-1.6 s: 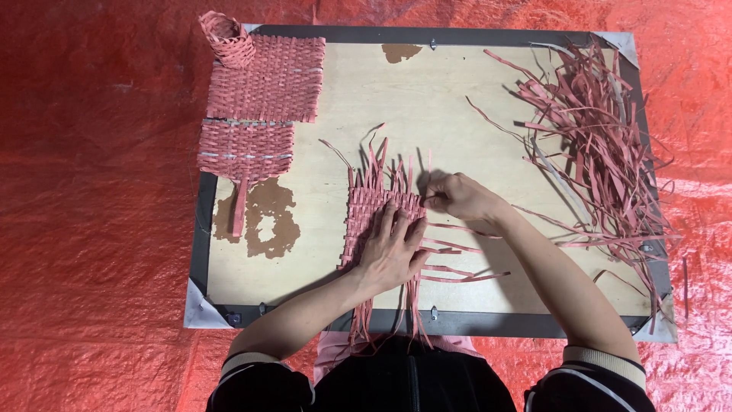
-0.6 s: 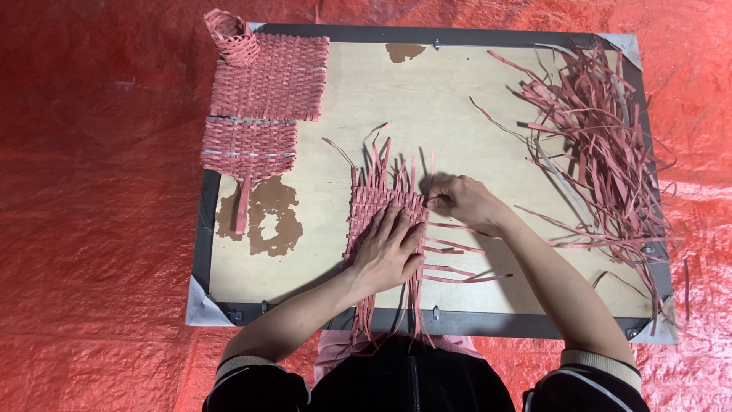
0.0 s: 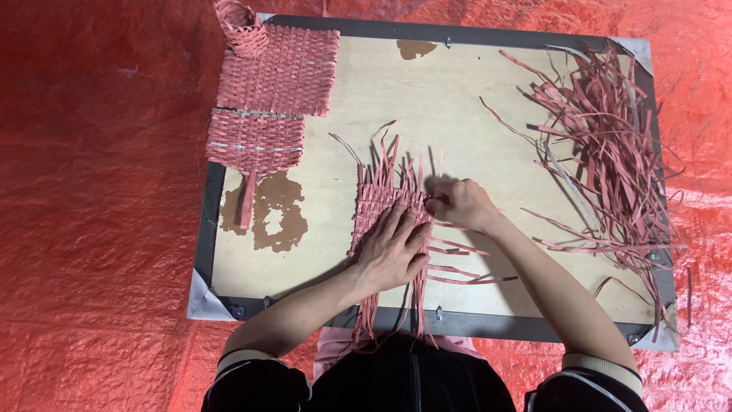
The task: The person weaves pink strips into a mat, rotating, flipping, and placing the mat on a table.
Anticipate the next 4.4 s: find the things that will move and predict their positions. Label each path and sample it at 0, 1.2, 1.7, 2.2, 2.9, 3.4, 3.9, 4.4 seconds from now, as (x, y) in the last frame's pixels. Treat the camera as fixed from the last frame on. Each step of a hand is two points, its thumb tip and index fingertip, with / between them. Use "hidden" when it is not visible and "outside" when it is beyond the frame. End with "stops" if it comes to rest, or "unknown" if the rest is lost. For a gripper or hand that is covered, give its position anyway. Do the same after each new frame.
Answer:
left hand: (429, 257)/(428, 229) (428, 257)/(429, 228) (425, 257)/(428, 230) (424, 261)/(428, 231) (423, 259)/(422, 228) (415, 248)/(408, 214) (410, 244)/(398, 200) (411, 232)/(397, 200)

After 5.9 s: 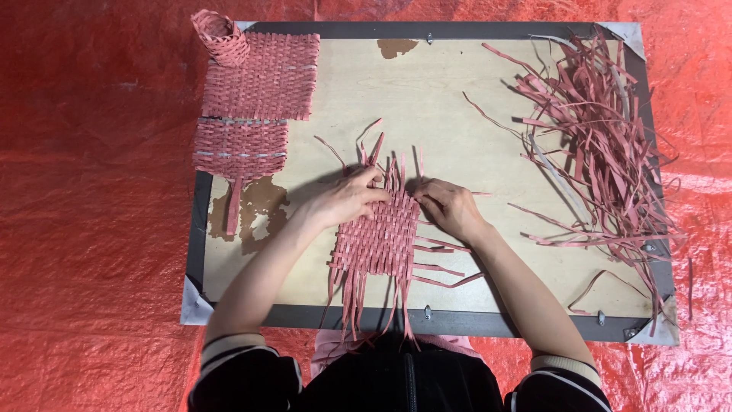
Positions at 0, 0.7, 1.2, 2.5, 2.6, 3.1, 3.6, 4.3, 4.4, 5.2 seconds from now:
left hand: (372, 220)/(388, 207) (364, 225)/(392, 203) (369, 223)/(387, 195) (362, 223)/(378, 196) (363, 223)/(383, 195) (366, 219)/(381, 191) (366, 219)/(369, 197) (362, 208)/(384, 193) (361, 210)/(385, 193) (377, 197)/(380, 192)
right hand: (419, 198)/(418, 198) (415, 198)/(415, 200) (415, 196)/(414, 198) (407, 203)/(394, 200) (406, 205)/(389, 200) (408, 202)/(387, 194) (412, 200)/(384, 192) (412, 203)/(387, 196) (411, 204)/(387, 195) (405, 196)/(397, 192)

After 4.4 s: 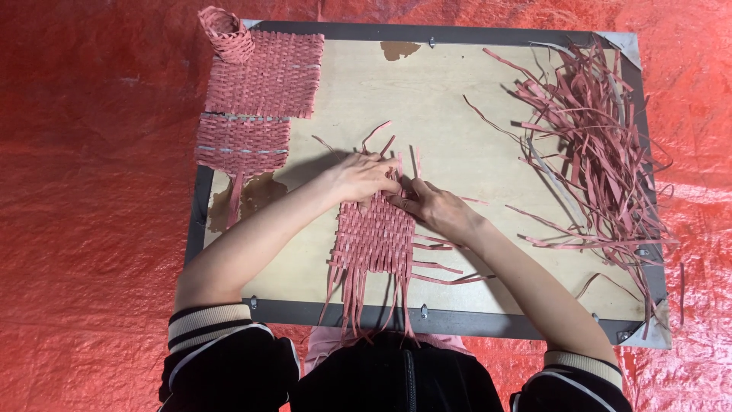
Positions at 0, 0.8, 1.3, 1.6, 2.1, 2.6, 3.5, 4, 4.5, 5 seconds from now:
left hand: (363, 212)/(387, 195) (379, 199)/(383, 194) (379, 197)/(381, 196) (380, 193)/(381, 196) (378, 193)/(381, 196) (377, 190)/(381, 190) (380, 215)/(376, 195) (381, 216)/(376, 190) (379, 215)/(378, 198) (379, 226)/(384, 198)
right hand: (413, 208)/(389, 198) (408, 199)/(400, 195) (412, 199)/(405, 198) (408, 199)/(410, 194) stops

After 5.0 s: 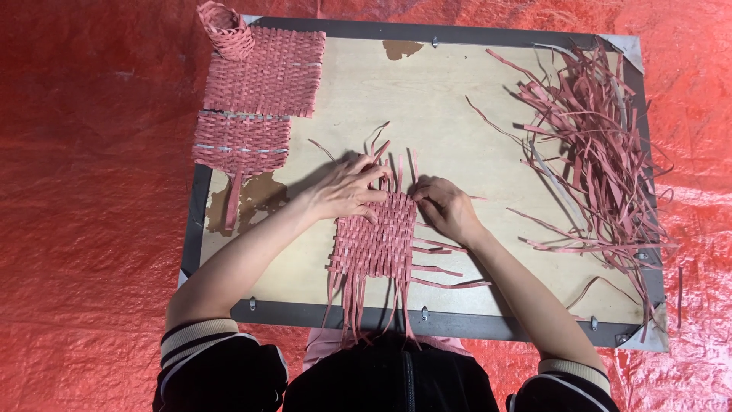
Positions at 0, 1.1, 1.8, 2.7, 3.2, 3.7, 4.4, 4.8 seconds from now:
pink woven mat with loose strip ends: (374, 233) (372, 232) (373, 231) (374, 226) (374, 221) (381, 218) stops
left hand: (377, 226)/(382, 199) (377, 221)/(373, 193) (377, 220)/(374, 197) (376, 211)/(374, 182) (374, 209)/(376, 195) (350, 180)/(340, 170) (351, 191)/(341, 176) (343, 175)/(334, 160)
right hand: (416, 200)/(411, 198) (414, 204)/(408, 206) (409, 203)/(409, 199) (402, 224)/(416, 210) (407, 222)/(407, 199) (437, 195)/(430, 179) (424, 179)/(422, 170) (429, 174)/(430, 172)

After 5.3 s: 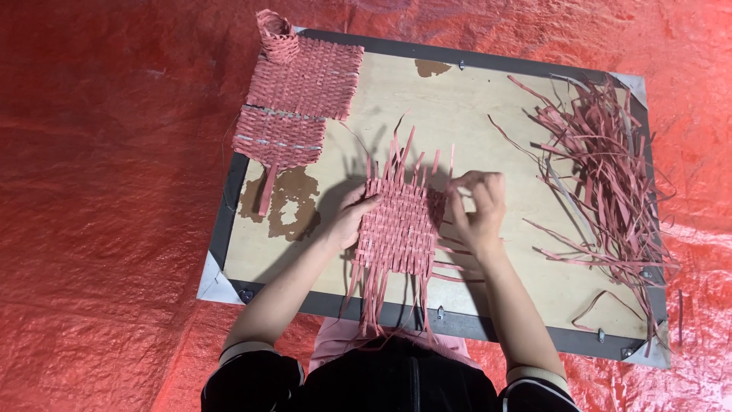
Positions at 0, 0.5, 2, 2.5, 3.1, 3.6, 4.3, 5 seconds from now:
pink woven mat with loose strip ends: (400, 227) (391, 231) (389, 239) (388, 241) (404, 226) (402, 206) (390, 213) (388, 211)
left hand: (380, 196)/(382, 184) (381, 200)/(380, 190) (386, 197)/(380, 193) (383, 197)/(376, 193) (384, 200)/(372, 191) (367, 179)/(372, 173) (427, 254)/(425, 223) (427, 253)/(428, 227)
right hand: (453, 188)/(455, 186) (396, 182)/(389, 177) (385, 192)/(392, 177) (383, 197)/(394, 182) (428, 184)/(435, 187) (448, 205)/(452, 196) (440, 223)/(436, 223) (422, 206)/(417, 211)

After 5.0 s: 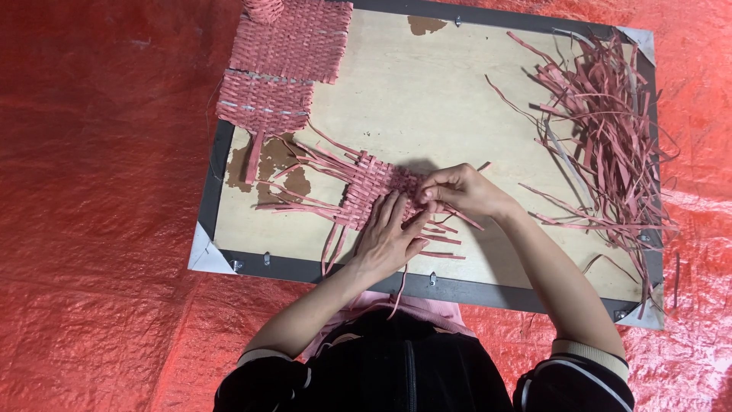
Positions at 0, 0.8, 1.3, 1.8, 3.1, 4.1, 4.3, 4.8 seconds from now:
right hand: (420, 193)/(416, 198) (425, 189)/(424, 198) (428, 184)/(429, 192) (432, 178)/(431, 185) (423, 208)/(429, 217) (421, 208)/(427, 214) (424, 211)/(426, 215) (437, 209)/(438, 214)

